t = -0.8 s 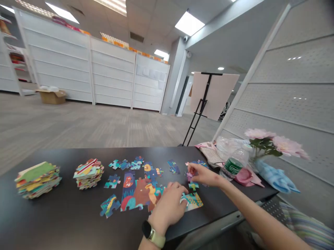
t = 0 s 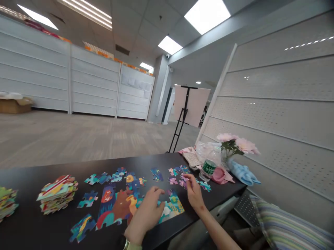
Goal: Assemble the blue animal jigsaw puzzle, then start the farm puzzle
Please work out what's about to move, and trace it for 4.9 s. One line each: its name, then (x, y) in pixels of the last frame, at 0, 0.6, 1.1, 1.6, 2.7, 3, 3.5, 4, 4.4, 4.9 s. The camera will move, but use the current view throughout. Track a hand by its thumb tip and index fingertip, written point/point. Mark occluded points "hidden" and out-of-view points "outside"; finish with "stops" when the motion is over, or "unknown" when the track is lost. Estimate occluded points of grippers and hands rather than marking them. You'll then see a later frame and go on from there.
pink and navy edge puzzle piece: (183, 183) (185, 188) (168, 182) stops
pink and teal puzzle piece: (173, 172) (173, 172) (173, 172) (173, 172) (173, 172) (173, 172) (173, 171) (173, 170) (173, 170) (163, 170)
left hand: (162, 203)/(166, 195) (185, 237)/(184, 208) (185, 235)/(183, 207) (192, 232)/(183, 208) (191, 230)/(189, 215) (189, 228)/(188, 213) (190, 222)/(187, 213) (190, 219)/(188, 212) (190, 226)/(188, 212) (189, 216)/(188, 211)
right hand: (187, 181)/(182, 176) (188, 193)/(186, 188) (172, 183)/(170, 182) (171, 181)/(169, 180) (186, 183)/(183, 174) (187, 181)/(185, 174) (166, 172)/(164, 165) (159, 160)/(155, 160) (174, 175)/(173, 170) (165, 174)/(160, 164)

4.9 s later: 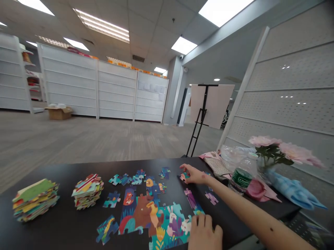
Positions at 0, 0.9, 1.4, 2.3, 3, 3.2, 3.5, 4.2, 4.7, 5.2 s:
pink spotted puzzle piece: (211, 199) (211, 199) (211, 199) (211, 199) (211, 199) (211, 199) (212, 199) (187, 182) (186, 183) (189, 187)
pink and teal puzzle piece: (184, 177) (178, 185) (178, 177) (182, 195) (180, 196) stops
left hand: (222, 241)/(219, 233) (223, 239)/(219, 233) (194, 202)/(195, 196) (186, 201)/(186, 195) (197, 215)/(195, 201) (220, 246)/(209, 212) (213, 231)/(205, 211) (218, 233)/(203, 208) (213, 228)/(203, 207) (217, 229)/(204, 208)
right hand: (186, 183)/(180, 170) (178, 179)/(180, 179) (183, 176)/(180, 171) (189, 173)/(185, 170) (204, 175)/(198, 170) (232, 192)/(224, 186) (223, 201)/(219, 198) (186, 181)/(183, 177) (186, 180)/(181, 177) (196, 179)/(191, 177)

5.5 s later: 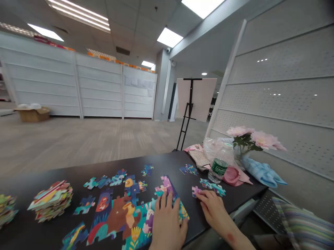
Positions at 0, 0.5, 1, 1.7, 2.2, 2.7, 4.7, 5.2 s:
pink and purple puzzle piece: (196, 191) (192, 194) (159, 180) (163, 183) stops
light blue leaf puzzle piece: (206, 184) (206, 184) (206, 184) (206, 182) (201, 181) (167, 171) hidden (166, 167)
left hand: (190, 216)/(181, 198) (188, 215)/(181, 198) (186, 214)/(178, 198) (192, 218)/(185, 200) (195, 222)/(188, 204) (196, 222)/(186, 203) (193, 221)/(182, 206) (192, 219)/(183, 205)
right hand: (202, 199)/(194, 190) (195, 200)/(190, 190) (159, 178)/(156, 176) (214, 188)/(206, 177) (203, 185)/(197, 175) (166, 169)/(164, 168) unknown

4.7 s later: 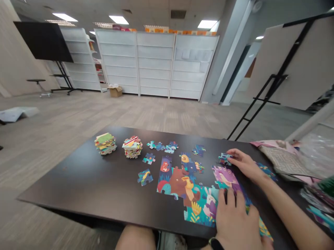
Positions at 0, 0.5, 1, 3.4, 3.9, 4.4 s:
light blue leaf puzzle piece: hidden (225, 157) (223, 157) (173, 206) (172, 204) (174, 209)

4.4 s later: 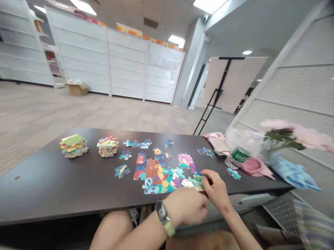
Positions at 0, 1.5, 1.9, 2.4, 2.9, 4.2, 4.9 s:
small blue puzzle piece: hidden (203, 152) (204, 151) (204, 153) (212, 153) (184, 153) (184, 152)
left hand: (199, 198)/(201, 198) (167, 186)/(163, 174) (166, 186)/(162, 173) stops
right hand: (204, 176)/(201, 173) (208, 156)/(205, 152) (210, 156)/(205, 148) (207, 156)/(203, 150) (210, 153)/(210, 151) (191, 149)/(191, 144) (204, 156)/(199, 150)

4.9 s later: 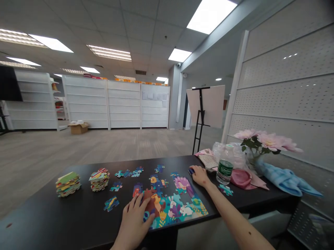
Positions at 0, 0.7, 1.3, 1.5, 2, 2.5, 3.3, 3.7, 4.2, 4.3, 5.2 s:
blue patterned puzzle piece: (160, 169) (160, 169) (160, 169) (160, 169) (160, 169) (160, 169) (163, 168) (166, 161) (148, 169) (147, 171) (146, 177)
dark blue edge puzzle piece: (192, 171) (183, 171) (180, 167) (157, 170) (139, 178) stops
right hand: (195, 175)/(189, 169) (184, 170)/(184, 168) (181, 167)/(180, 164) (160, 168)/(158, 165) (138, 175)/(136, 174) (137, 176)/(136, 175) (167, 169)/(162, 166) (167, 163)/(164, 160) (150, 169)/(150, 167) (149, 170)/(148, 168) (149, 175)/(146, 175)

